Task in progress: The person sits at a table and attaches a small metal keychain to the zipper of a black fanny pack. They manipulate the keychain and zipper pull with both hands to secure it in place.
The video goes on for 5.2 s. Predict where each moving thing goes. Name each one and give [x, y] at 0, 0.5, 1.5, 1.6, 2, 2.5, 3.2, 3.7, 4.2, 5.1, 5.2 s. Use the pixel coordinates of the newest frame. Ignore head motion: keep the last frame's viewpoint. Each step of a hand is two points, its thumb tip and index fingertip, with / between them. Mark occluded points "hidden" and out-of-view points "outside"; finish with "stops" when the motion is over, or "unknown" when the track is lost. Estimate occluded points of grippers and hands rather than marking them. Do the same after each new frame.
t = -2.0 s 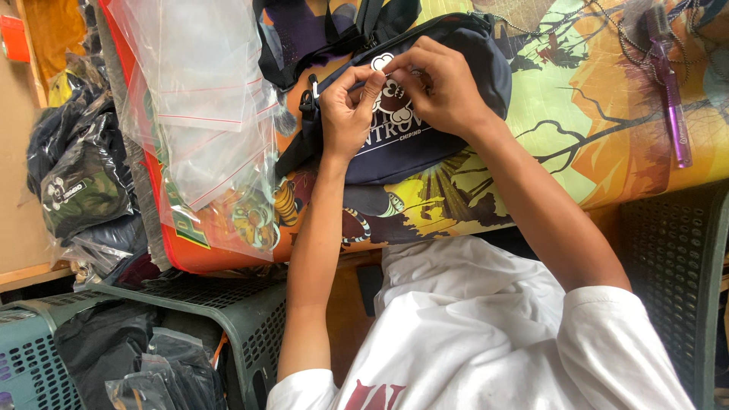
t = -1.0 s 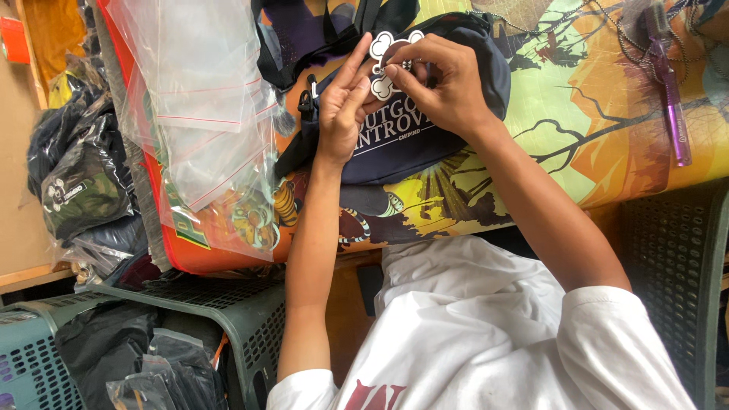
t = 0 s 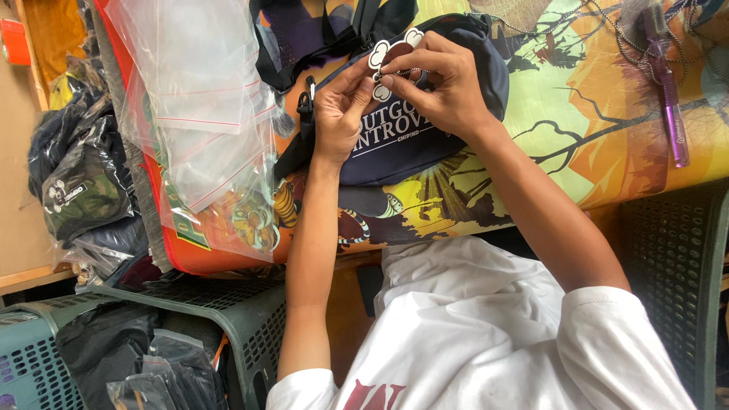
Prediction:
skull-and-crossbones tag keychain with metal chain: [396, 63] [396, 65] [393, 62] [393, 63] [396, 63] [399, 64] [398, 64] [398, 65] [392, 66] [385, 77] [383, 79]
left hand: [371, 82]/[373, 56] [375, 85]/[375, 60] [370, 79]/[376, 68] [372, 80]/[378, 68] [375, 82]/[380, 71] [377, 84]/[381, 73] [377, 83]/[381, 71] [376, 83]/[379, 78] [362, 77]/[365, 76] [378, 85]/[353, 39] [379, 85]/[354, 40]
right hand: [382, 76]/[385, 70] [381, 79]/[386, 74] [389, 80]/[380, 71] [392, 77]/[381, 70] [392, 76]/[386, 73] [396, 76]/[389, 81] [388, 77]/[392, 76] [387, 78]/[388, 77] [379, 88]/[384, 73] [387, 92]/[373, 90] [387, 93]/[372, 89]

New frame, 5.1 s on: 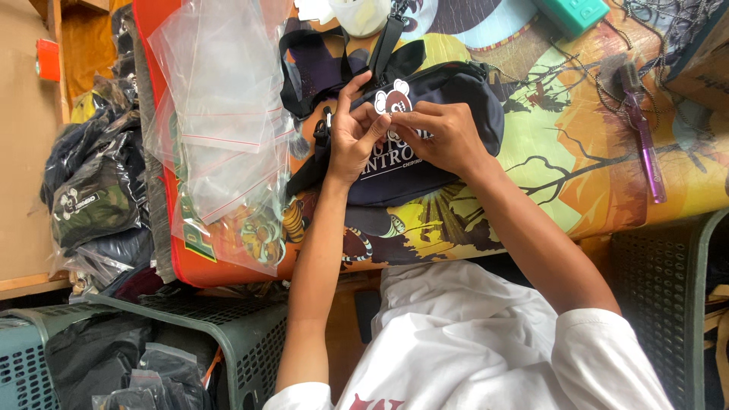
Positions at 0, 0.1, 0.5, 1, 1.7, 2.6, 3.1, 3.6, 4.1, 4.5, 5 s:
skull-and-crossbones tag keychain with metal chain: [396, 109] [394, 110] [388, 121] [379, 126] [375, 127] [380, 131] [375, 129] [369, 126] [369, 121] [368, 119] [362, 116]
left hand: [390, 116]/[370, 76] [390, 115]/[370, 77] [383, 126]/[371, 76] [391, 136]/[382, 90] [395, 134]/[376, 120] [383, 115]/[371, 107] [380, 113]/[369, 106] [373, 107]/[362, 101] [364, 105]/[355, 102] [362, 103]/[352, 100] [356, 102]/[346, 96]
right hand: [397, 122]/[386, 119] [397, 122]/[385, 118] [394, 128]/[383, 125] [395, 131]/[377, 129] [393, 134]/[384, 130] [412, 102]/[417, 100] [420, 95]/[423, 93] [422, 92]/[424, 89] [419, 91]/[426, 92] [419, 90]/[426, 89] [427, 88]/[435, 86]

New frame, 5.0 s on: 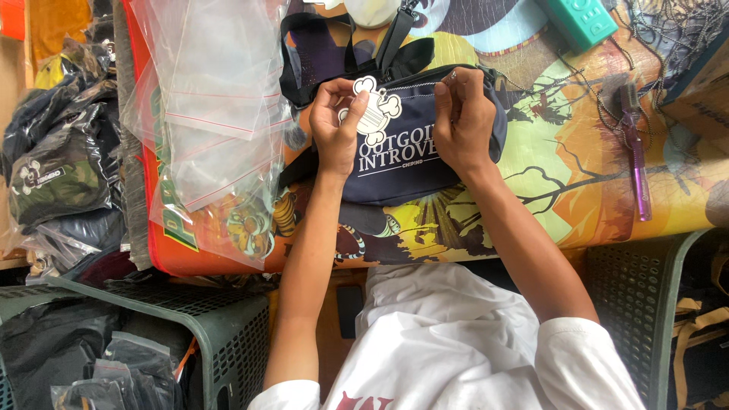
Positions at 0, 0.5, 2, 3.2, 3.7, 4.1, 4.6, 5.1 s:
skull-and-crossbones tag keychain with metal chain: [370, 110] [397, 121] [392, 131] [394, 131] [397, 132] [397, 133] [397, 132] [391, 137]
left hand: [365, 95]/[354, 88] [405, 116]/[413, 104] [399, 109]/[398, 103] [400, 108]/[398, 108] [406, 115]/[404, 106] [407, 115]/[402, 112] [407, 114]/[406, 100] [395, 110]/[397, 99]
right hand: [440, 88]/[448, 88] [418, 105]/[422, 104] [411, 108]/[409, 83] [413, 102]/[407, 92] [418, 96]/[414, 93] [425, 90]/[422, 88] [420, 94]/[416, 89] [412, 99]/[410, 97]

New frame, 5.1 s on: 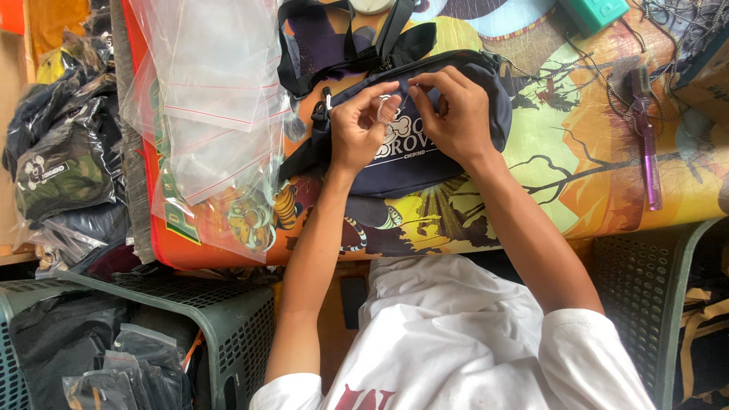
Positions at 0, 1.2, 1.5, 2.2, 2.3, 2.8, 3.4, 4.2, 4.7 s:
skull-and-crossbones tag keychain with metal chain: [391, 128] [395, 132] [395, 136] [397, 139] [397, 139] [398, 138] [410, 117] [440, 141] [433, 141]
left hand: [395, 99]/[397, 88] [398, 100]/[406, 108] [398, 103]/[402, 120] [403, 109]/[402, 131] [403, 109]/[402, 131] [412, 118]/[408, 122] [300, 91]/[303, 87] [338, 89]/[320, 105] [329, 95]/[326, 90]
right hand: [412, 88]/[411, 86] [405, 100]/[400, 95] [401, 105]/[394, 95] [402, 110]/[401, 104] [403, 108]/[402, 104] [421, 86]/[423, 92] [450, 65]/[449, 73] [451, 62]/[451, 71] [426, 89]/[423, 90]

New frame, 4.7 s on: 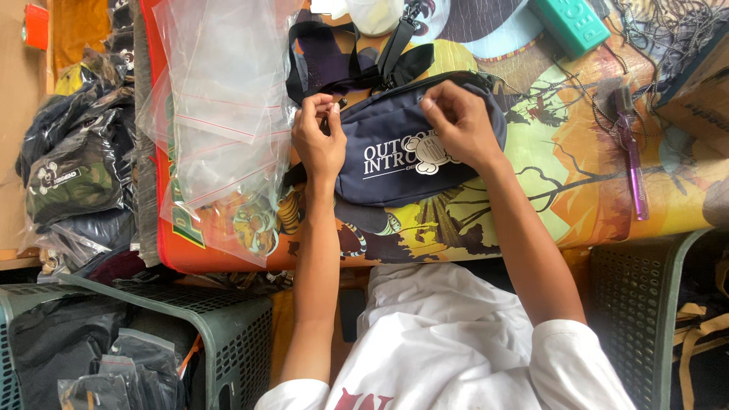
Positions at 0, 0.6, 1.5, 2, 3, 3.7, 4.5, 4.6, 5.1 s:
skull-and-crossbones tag keychain with metal chain: [431, 150] [408, 160] [376, 152] stops
left hand: [335, 106]/[331, 102] [337, 104]/[340, 103] [327, 99]/[319, 97] [328, 101]/[320, 100] [329, 101]/[321, 100] [329, 101]/[322, 100] [332, 102]/[324, 91] stops
right hand: [424, 102]/[421, 103] [381, 125]/[382, 123] [334, 117]/[335, 112] [335, 114]/[336, 112] [335, 113]/[336, 111] [335, 115]/[335, 113] [334, 120]/[332, 100] [334, 120]/[334, 102] [335, 117]/[336, 110]

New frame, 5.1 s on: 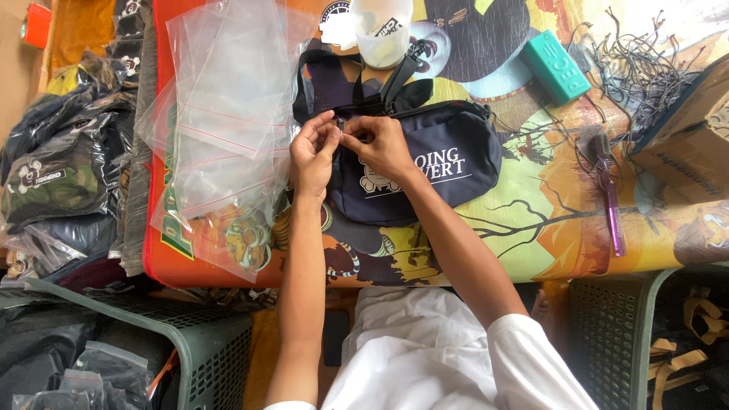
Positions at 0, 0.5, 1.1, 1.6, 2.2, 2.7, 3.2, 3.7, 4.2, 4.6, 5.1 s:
left hand: [339, 128]/[330, 111] [339, 131]/[331, 110] [340, 125]/[341, 120] [341, 127]/[345, 120] [340, 131]/[345, 126] [344, 132]/[344, 136] [342, 132]/[343, 137] [336, 131]/[338, 136] [334, 129]/[335, 135] [341, 130]/[347, 132] [340, 129]/[342, 136]

